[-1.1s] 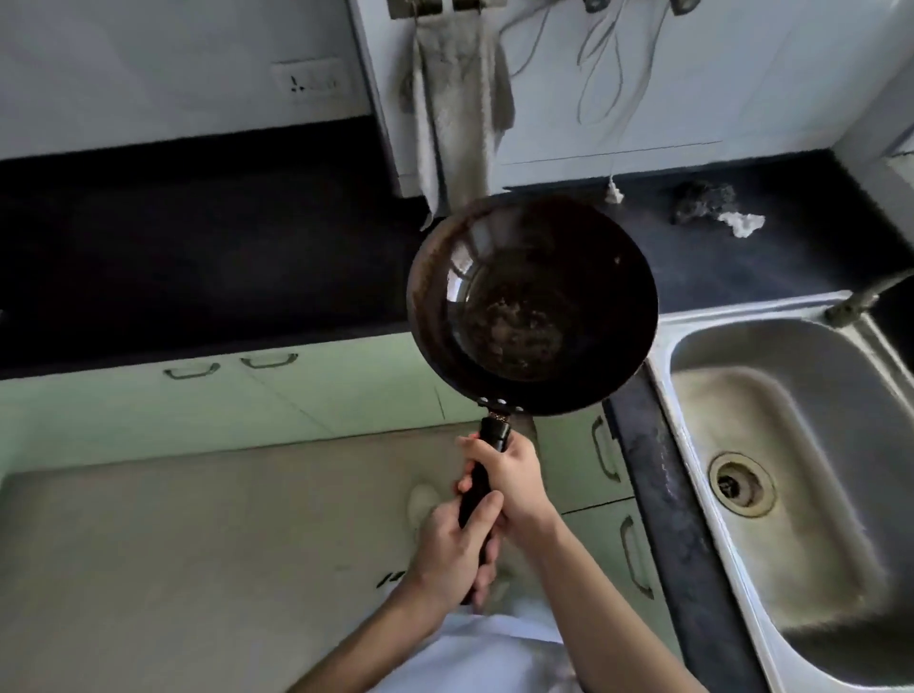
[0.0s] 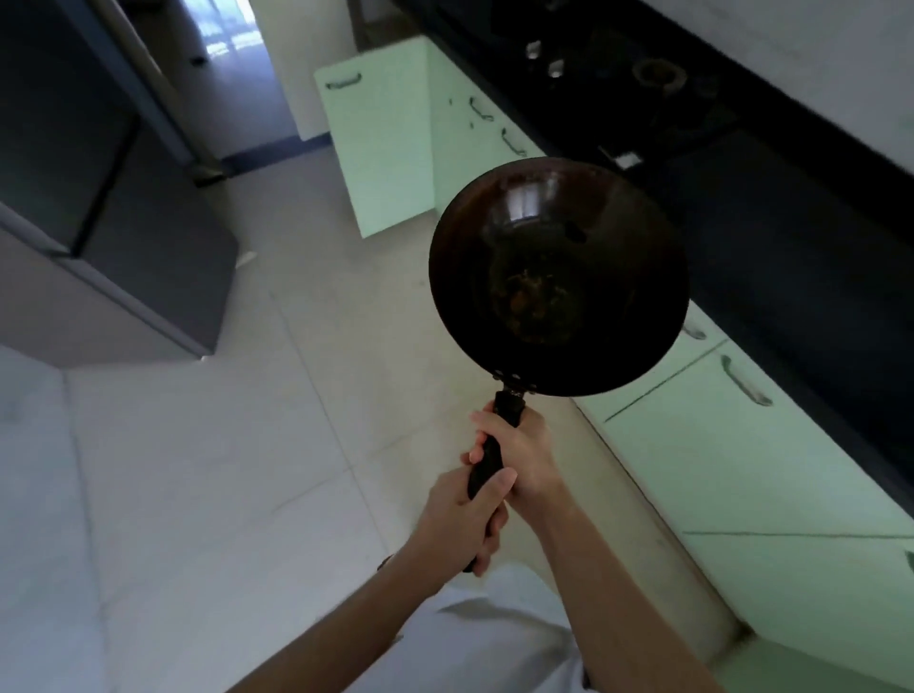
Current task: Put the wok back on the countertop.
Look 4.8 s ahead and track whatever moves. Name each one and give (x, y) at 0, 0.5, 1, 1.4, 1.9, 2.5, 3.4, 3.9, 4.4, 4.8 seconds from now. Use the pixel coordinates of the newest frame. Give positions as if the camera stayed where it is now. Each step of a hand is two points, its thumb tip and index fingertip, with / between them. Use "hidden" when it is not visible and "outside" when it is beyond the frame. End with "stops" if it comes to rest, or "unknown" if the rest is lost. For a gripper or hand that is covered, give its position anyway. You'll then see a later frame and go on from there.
dark wok with black handle: (557, 281) (330, 203) (266, 61) (238, 20) outside outside outside outside outside outside
left hand: (510, 472)/(500, 505) (343, 363)/(343, 392) (299, 186)/(309, 212) (273, 124)/(283, 150) (204, 44)/(207, 56) outside/(189, 0) outside outside outside outside
right hand: (468, 419)/(483, 421) (310, 346)/(319, 342) (267, 187)/(271, 176) (243, 130)/(250, 125) (184, 52)/(189, 46) outside outside outside outside outside

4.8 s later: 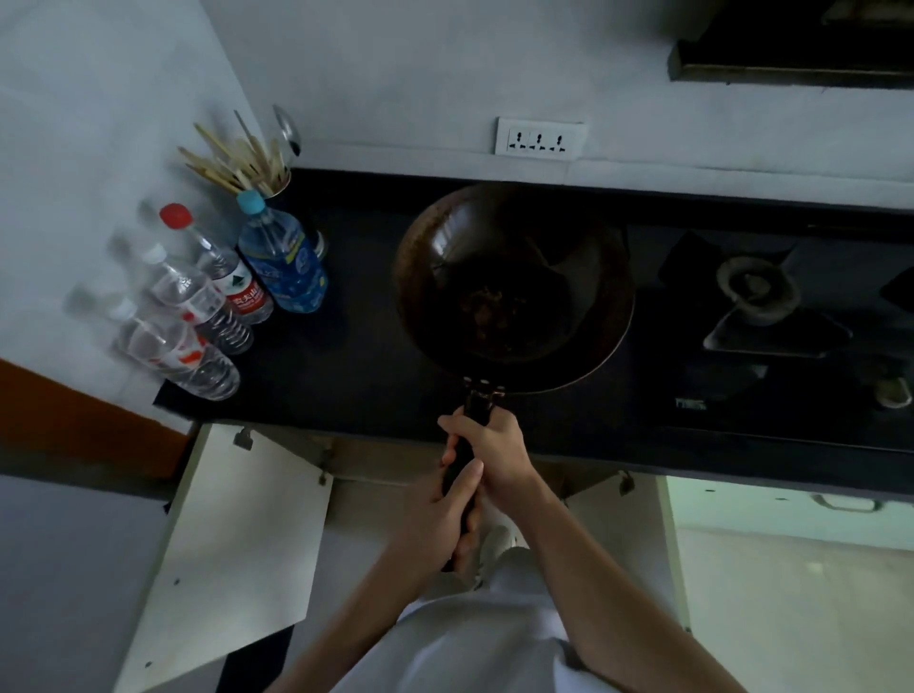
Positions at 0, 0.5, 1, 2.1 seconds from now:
dark wok with black handle: (513, 293) (519, 270) (522, 268) (514, 269)
left hand: (478, 465)/(480, 510) (491, 411)/(492, 451) (487, 397)/(489, 429) (477, 398)/(472, 419)
right hand: (441, 428)/(453, 435) (453, 389)/(465, 393) (455, 376)/(464, 379) (463, 363)/(467, 386)

